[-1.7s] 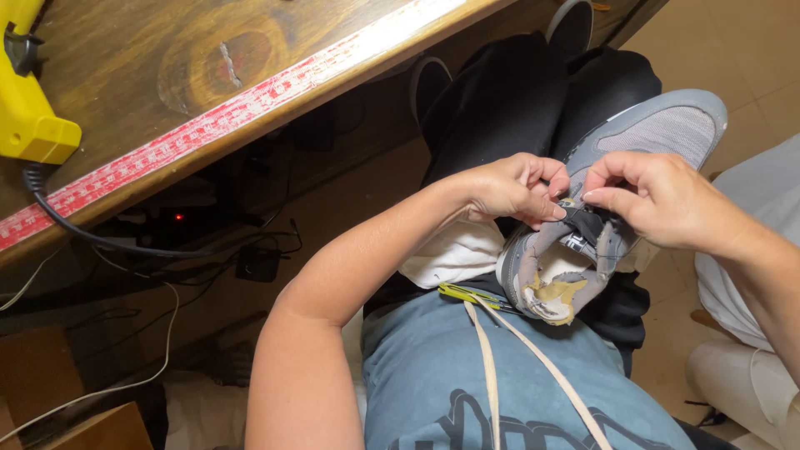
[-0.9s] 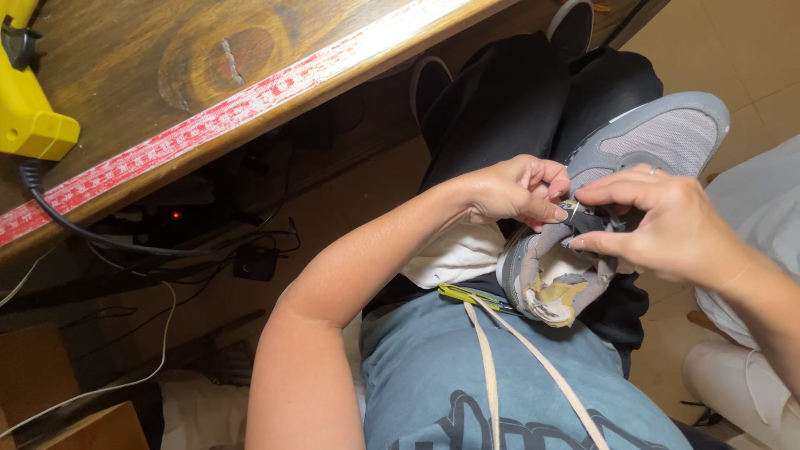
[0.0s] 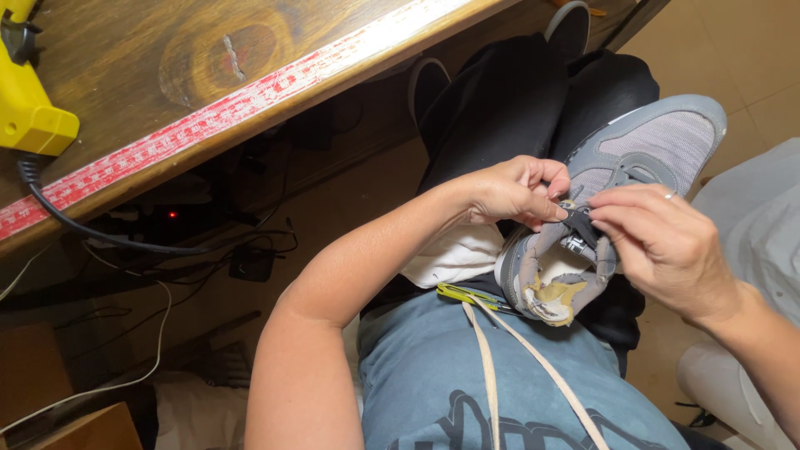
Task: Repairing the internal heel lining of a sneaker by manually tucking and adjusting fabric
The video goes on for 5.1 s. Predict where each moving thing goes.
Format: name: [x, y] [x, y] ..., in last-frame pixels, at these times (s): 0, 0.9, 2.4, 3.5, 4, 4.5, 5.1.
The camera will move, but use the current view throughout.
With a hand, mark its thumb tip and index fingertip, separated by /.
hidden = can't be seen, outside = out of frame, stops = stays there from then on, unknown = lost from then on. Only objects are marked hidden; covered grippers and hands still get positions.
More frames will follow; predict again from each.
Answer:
gray sneaker: [605, 210] [609, 208] [612, 219] [575, 206] stops
sewing needle with thread: [584, 209] hidden hidden hidden [681, 370] hidden hidden
left hand: [568, 217]/[547, 196] [566, 215]/[544, 197] [561, 219]/[549, 204] [531, 201]/[541, 186] [548, 203]/[551, 182] [545, 191]/[543, 190] [541, 196]/[531, 195]
right hand: [599, 215]/[594, 215] [566, 248]/[577, 212] [562, 254]/[560, 234] outside [684, 437]/[679, 443] unknown

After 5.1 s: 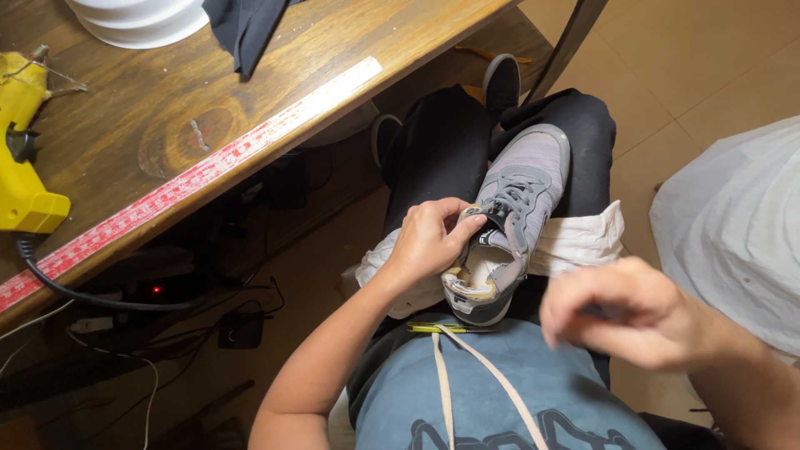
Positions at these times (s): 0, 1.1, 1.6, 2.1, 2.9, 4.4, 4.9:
gray sneaker: [508, 225] [506, 279] [507, 276] [511, 277] [509, 278] stops
left hand: [480, 219]/[475, 220] [476, 242]/[471, 254] [494, 239]/[489, 246] [495, 242]/[495, 244] [494, 247]/[491, 227] [488, 245]/[476, 222] [488, 245]/[473, 223]
right hand: [563, 326]/[557, 332] [497, 251]/[508, 251] [535, 224]/[522, 222] [553, 245]/[520, 245] [648, 77]/[632, 82] [517, 239]/[488, 244] [493, 249]/[489, 244]

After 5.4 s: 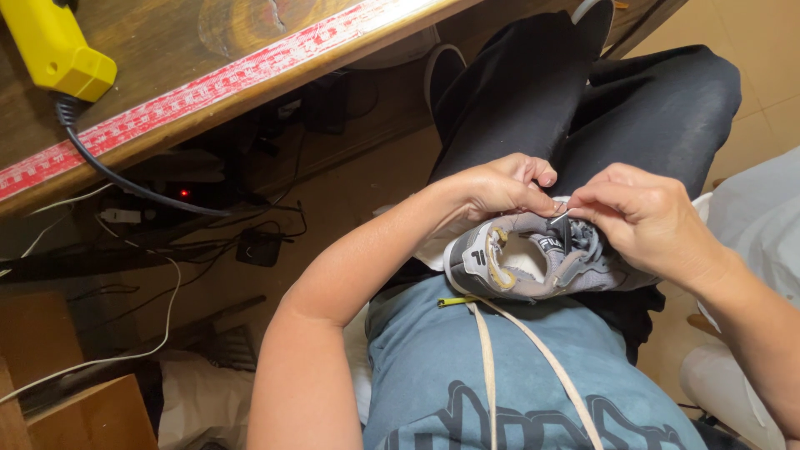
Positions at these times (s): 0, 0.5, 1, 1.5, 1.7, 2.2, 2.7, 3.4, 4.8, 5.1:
left hand: [561, 211]/[541, 183] [549, 218]/[548, 192] [536, 219]/[541, 185] [536, 224]/[542, 188] [525, 223]/[537, 183] [533, 211]/[531, 177] [530, 213]/[528, 177] [529, 219]/[535, 180] [533, 214]/[536, 178] [534, 211]/[535, 176]
right hand: [575, 210]/[573, 204] [576, 214]/[575, 210] [573, 210]/[575, 208] [565, 213]/[562, 212] [563, 211]/[562, 216] [566, 201]/[567, 211] [562, 204]/[569, 210] [558, 209]/[561, 214] [558, 208]/[563, 213] [555, 209]/[563, 199]

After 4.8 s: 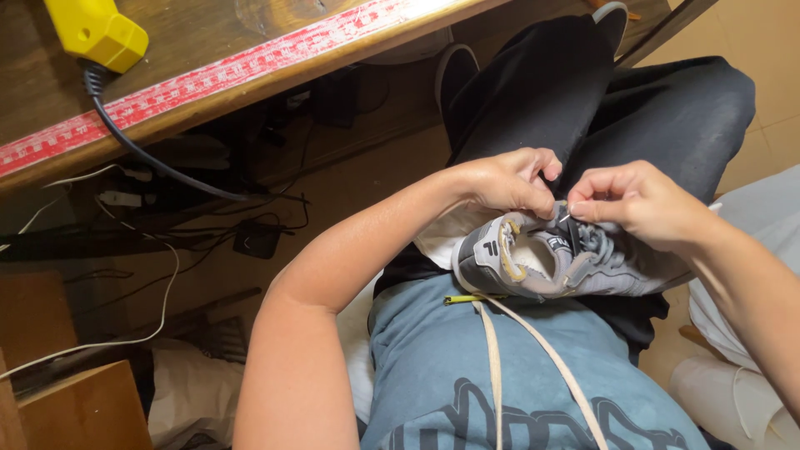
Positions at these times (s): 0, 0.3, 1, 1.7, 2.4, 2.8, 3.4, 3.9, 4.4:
gray sneaker: [575, 252] [576, 251] [608, 265] [606, 265] [604, 265] [602, 266] [599, 264] [591, 264] [598, 267]
sewing needle with thread: [564, 216] [562, 216] [576, 222] [591, 228] [584, 244] hidden hidden hidden hidden
left hand: [548, 214]/[551, 179] [548, 212]/[550, 177] [591, 219]/[578, 192] [575, 220]/[567, 199] [592, 222]/[573, 197] [582, 221]/[562, 198] [567, 221]/[572, 206] stops
right hand: [571, 210]/[576, 215] [570, 210]/[579, 200] [592, 251]/[614, 207] [585, 257]/[592, 216] [597, 249]/[597, 223] [604, 253]/[597, 253] [568, 249]/[573, 252] [573, 253]/[580, 238] [573, 246]/[576, 246]

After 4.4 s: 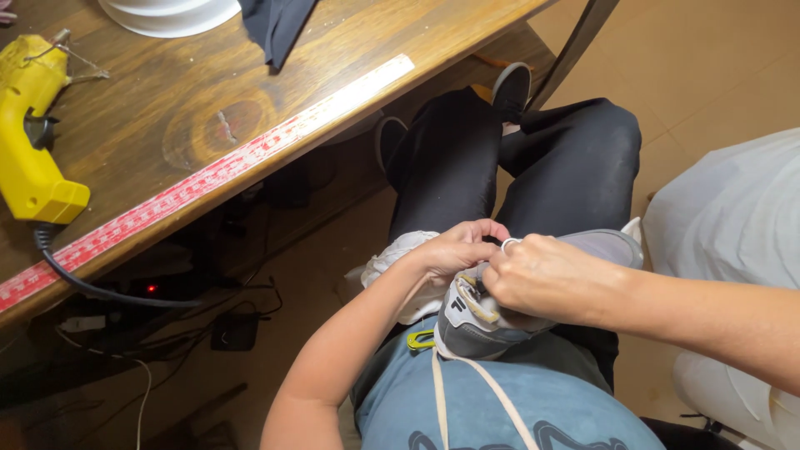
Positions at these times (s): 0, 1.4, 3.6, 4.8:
left hand: [503, 256]/[506, 240] [509, 260]/[507, 245] [511, 248]/[510, 259] [507, 251]/[503, 262]
right hand: [506, 276]/[509, 276] [493, 260]/[494, 268] [607, 251]/[564, 254] [549, 248]/[509, 249]

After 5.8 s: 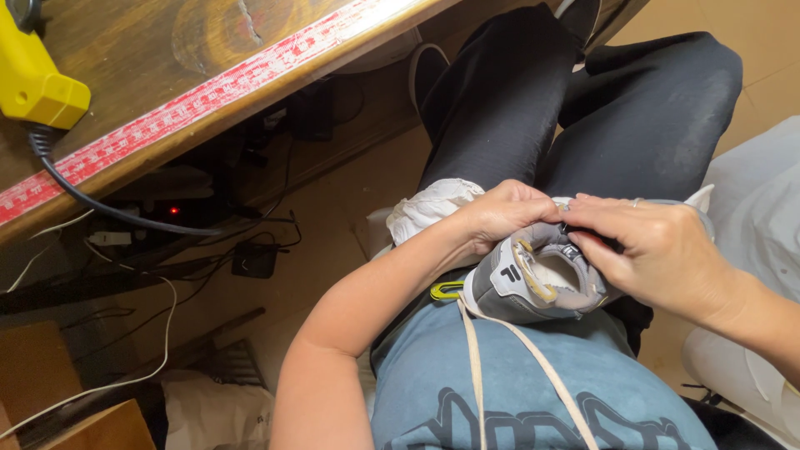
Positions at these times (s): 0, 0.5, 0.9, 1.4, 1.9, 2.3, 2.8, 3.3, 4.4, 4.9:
left hand: [560, 217]/[541, 226] [564, 218]/[553, 228] [563, 220]/[554, 229] [565, 216]/[553, 228] [560, 215]/[550, 224] [560, 213]/[547, 225] [551, 217]/[554, 222] [574, 234]/[563, 227] [575, 239]/[554, 237] [579, 234]/[578, 231]
right hand: [581, 232]/[558, 214] [584, 255]/[572, 214] [582, 237]/[574, 232] [571, 229]/[571, 245] [545, 251]/[548, 255] [576, 241]/[573, 251] unknown

